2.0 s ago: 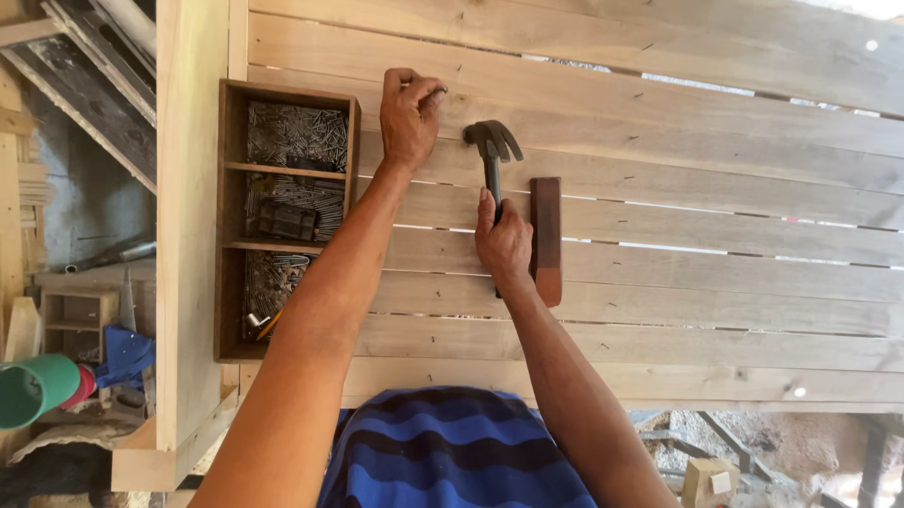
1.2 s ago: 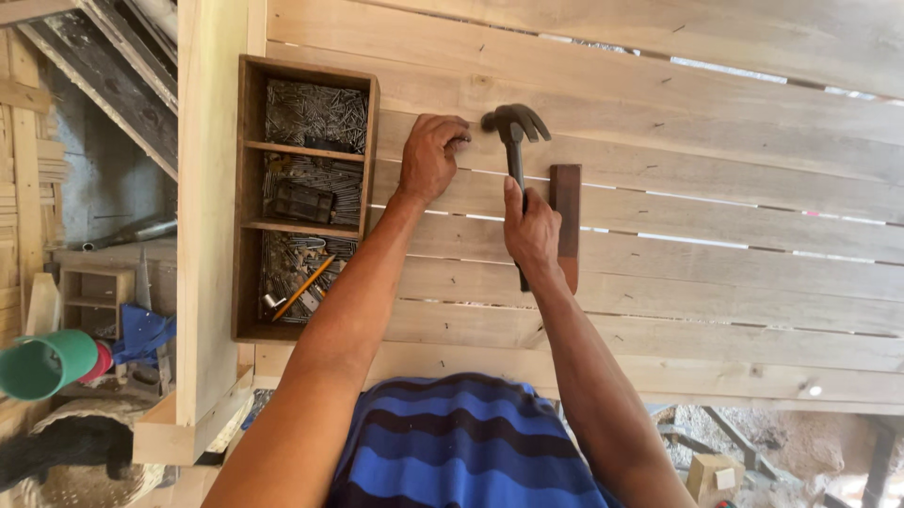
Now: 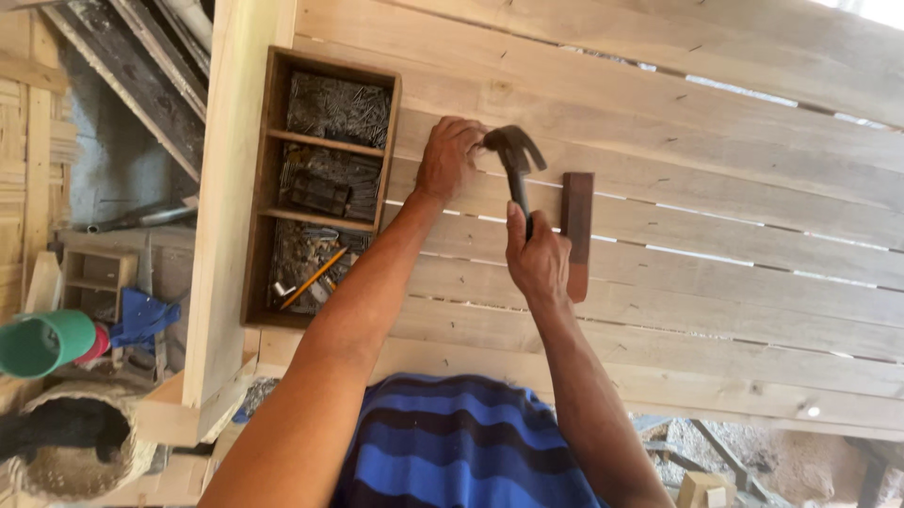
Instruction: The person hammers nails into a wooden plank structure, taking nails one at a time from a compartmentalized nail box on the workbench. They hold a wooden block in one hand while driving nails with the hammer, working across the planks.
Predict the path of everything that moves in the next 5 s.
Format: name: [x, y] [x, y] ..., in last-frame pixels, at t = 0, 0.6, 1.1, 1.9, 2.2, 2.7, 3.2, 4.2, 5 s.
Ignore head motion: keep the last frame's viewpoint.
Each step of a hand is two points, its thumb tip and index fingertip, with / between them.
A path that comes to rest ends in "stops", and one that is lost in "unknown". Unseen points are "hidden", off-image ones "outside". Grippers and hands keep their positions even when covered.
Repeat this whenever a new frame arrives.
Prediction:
claw hammer: [516, 181] [523, 175] [524, 173] [524, 173] [526, 175] [525, 176] [553, 127] [527, 133] [520, 204]
small steel nail: [477, 145] [471, 152] [464, 159] stops
small steel nail: hidden hidden hidden [362, 84] [466, 70] [493, 95] [491, 94] [491, 93] [483, 130]
left hand: [477, 145]/[484, 138] [363, 99]/[360, 95] [360, 96]/[358, 94] [354, 75]/[365, 70] [457, 66]/[459, 71] [489, 102]/[490, 99] [488, 101]/[493, 100] [485, 102]/[493, 95] [359, 97]/[355, 96]
right hand: [511, 204]/[524, 236] [514, 193]/[523, 225] [517, 191]/[523, 224] [517, 192]/[523, 226] [517, 194]/[524, 229] [520, 195]/[527, 227] [539, 151]/[548, 187] [521, 155]/[534, 185] [513, 224]/[520, 251]

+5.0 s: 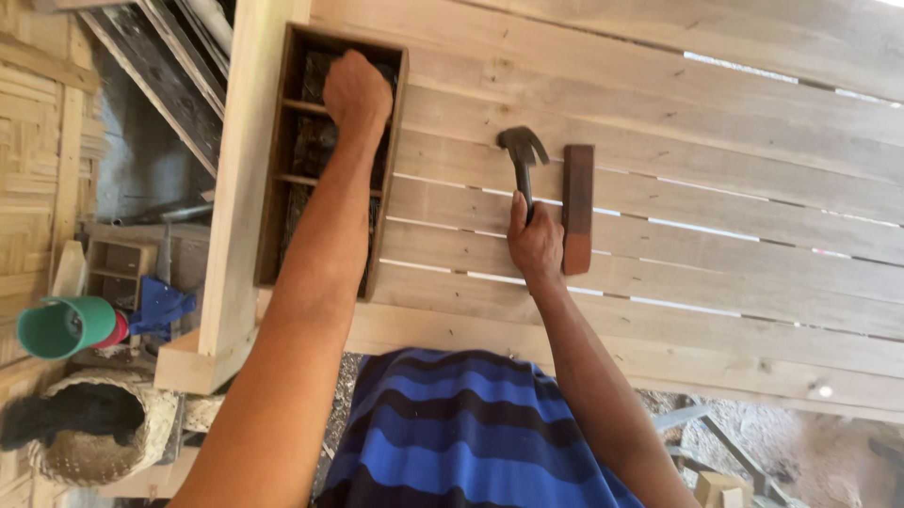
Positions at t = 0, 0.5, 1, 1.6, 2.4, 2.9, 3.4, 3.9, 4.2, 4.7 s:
claw hammer: [523, 176] [524, 173] [525, 173] [521, 185] [533, 199] [578, 233] [607, 261] [713, 362] [661, 340] [508, 306]
dark wooden wedge block: [578, 209] [578, 209] [578, 209] [578, 209] [578, 209] [578, 209] [569, 209] [689, 316] [645, 275] [422, 272]
small steel nail: hidden hidden [437, 87] [475, 157] [479, 162] hidden hidden hidden hidden hidden
left hand: [369, 76]/[365, 76] [375, 52]/[365, 45] [440, 83]/[444, 74] [477, 161]/[478, 152] [478, 163]/[483, 156] [500, 165]/[496, 143] [594, 210]/[560, 162] [697, 337]/[709, 302] [663, 309]/[657, 285] [429, 282]/[444, 279]
right hand: [516, 194]/[523, 224] [518, 193]/[526, 224] [518, 193]/[526, 224] [519, 203]/[530, 235] [522, 220]/[536, 241] [572, 254]/[574, 276] [599, 275]/[590, 294] [694, 368]/[662, 382] [638, 348]/[627, 373] [508, 330]/[532, 339]

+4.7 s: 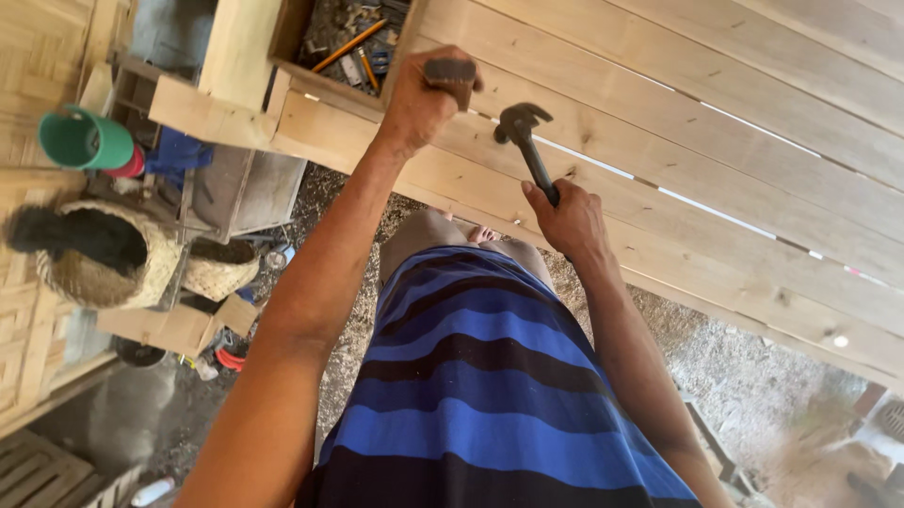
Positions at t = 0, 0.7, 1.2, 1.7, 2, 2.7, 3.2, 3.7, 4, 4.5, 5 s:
claw hammer: [534, 161] [534, 170] [553, 156] [507, 183] [562, 176] [506, 163] [524, 201] [519, 202] [499, 213] [500, 158] [702, 161]
dark wooden wedge block: [452, 79] [459, 143] [461, 152] [449, 153] [448, 138] [437, 133] [434, 125] [431, 124] [430, 124] [435, 129] [433, 122]
left hand: [456, 100]/[474, 93] [475, 139]/[485, 139] [489, 134]/[486, 139] [463, 128]/[478, 129] [467, 130]/[476, 130] [461, 120]/[475, 126] [466, 119]/[471, 126] [454, 133]/[466, 127] [443, 138]/[461, 128] [442, 134]/[462, 128] [440, 142]/[460, 132]
right hand: [528, 183]/[550, 207] [523, 191]/[540, 217] [542, 179]/[558, 213] [519, 208]/[545, 230] [537, 221]/[560, 239] [523, 206]/[541, 223] [528, 232]/[535, 235] [516, 233]/[531, 245] [505, 226]/[524, 240] [510, 185]/[545, 201] [628, 197]/[618, 208]

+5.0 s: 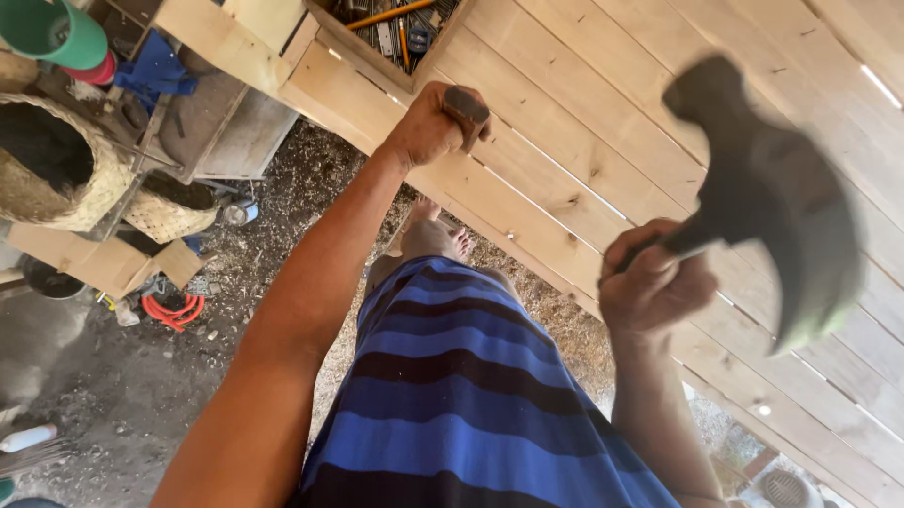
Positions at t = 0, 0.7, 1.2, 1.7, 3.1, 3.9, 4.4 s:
claw hammer: [713, 219] [523, 180] [534, 205] [550, 208] [671, 130] [545, 155] [542, 156]
dark wooden wedge block: [468, 114] [460, 119] [518, 215] [544, 44] [552, 26] [548, 29] [526, 20]
left hand: [457, 137]/[481, 132] [461, 146]/[476, 138] [493, 195]/[516, 200] [558, 54]/[556, 65] [535, 50]/[562, 46] [530, 55]/[559, 49] [515, 54]/[537, 46]
right hand: [640, 236]/[622, 244] [519, 203]/[538, 224] [523, 238]/[545, 248] [542, 232]/[553, 257] [652, 183]/[624, 212] [546, 181]/[554, 204] [541, 174]/[549, 204]

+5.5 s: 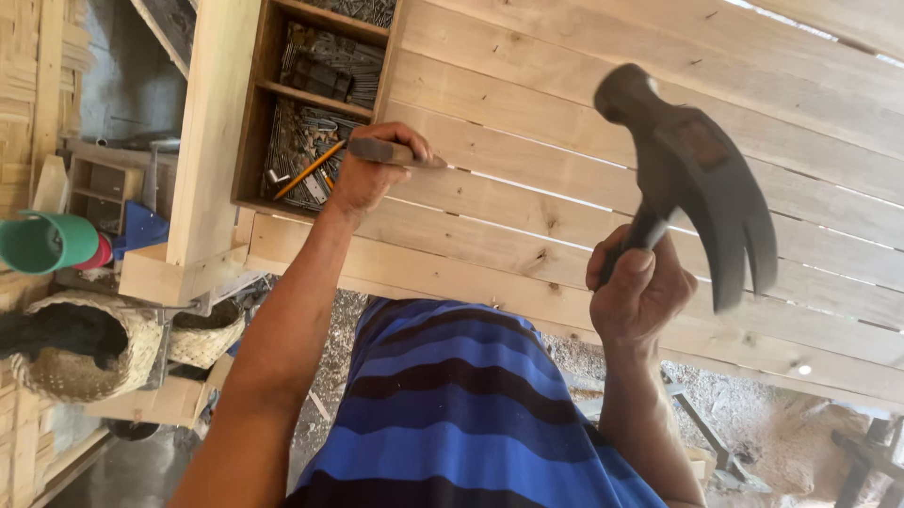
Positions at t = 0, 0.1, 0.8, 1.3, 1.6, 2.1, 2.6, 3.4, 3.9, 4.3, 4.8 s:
claw hammer: [661, 205] [628, 208] [504, 184] [501, 187] [504, 190] [556, 130] [563, 31] outside outside outside outside
dark wooden wedge block: [395, 154] [395, 150] [405, 143] [402, 141] [428, 73] outside outside outside outside outside outside
left hand: [404, 172]/[419, 159] [404, 175]/[420, 159] [414, 171]/[431, 151] [414, 169]/[430, 149] [438, 108]/[457, 86] outside outside outside outside outside outside
right hand: [635, 262]/[601, 257] [600, 247]/[579, 244] [517, 207]/[528, 225] [505, 206]/[524, 225] [510, 211]/[524, 236] [560, 151]/[557, 190] [565, 50]/[559, 103] outside outside outside outside

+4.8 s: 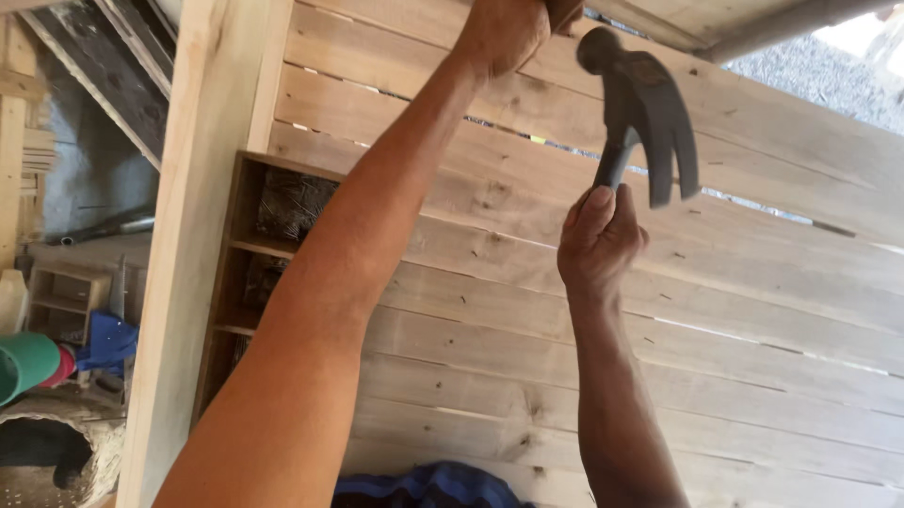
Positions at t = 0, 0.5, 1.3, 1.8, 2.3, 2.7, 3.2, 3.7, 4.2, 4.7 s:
claw hammer: [619, 148] [555, 135] [547, 211] [576, 208] [569, 222] [544, 221] [539, 209] [532, 226] [636, 226] [531, 195]
dark wooden wedge block: [559, 14] [555, 2] [492, 136] [484, 131] [480, 134] [473, 141] [471, 141] [469, 146] stops
left hand: [544, 5]/[566, 4] [537, 23]/[564, 22] [485, 145]/[504, 151] [490, 141]/[510, 135] [493, 141]/[507, 138] [491, 138]/[502, 140] [491, 144]/[502, 148] [491, 145]/[501, 145] [474, 161]/[497, 153] [470, 162]/[492, 152]
right hand: [586, 180]/[575, 208] [559, 166]/[563, 203] [546, 236]/[549, 272] [586, 237]/[569, 280] [594, 266]/[579, 308] [570, 256]/[577, 286] [555, 254]/[565, 289] [546, 261]/[558, 301] [596, 253]/[580, 264] [545, 223]/[551, 251]

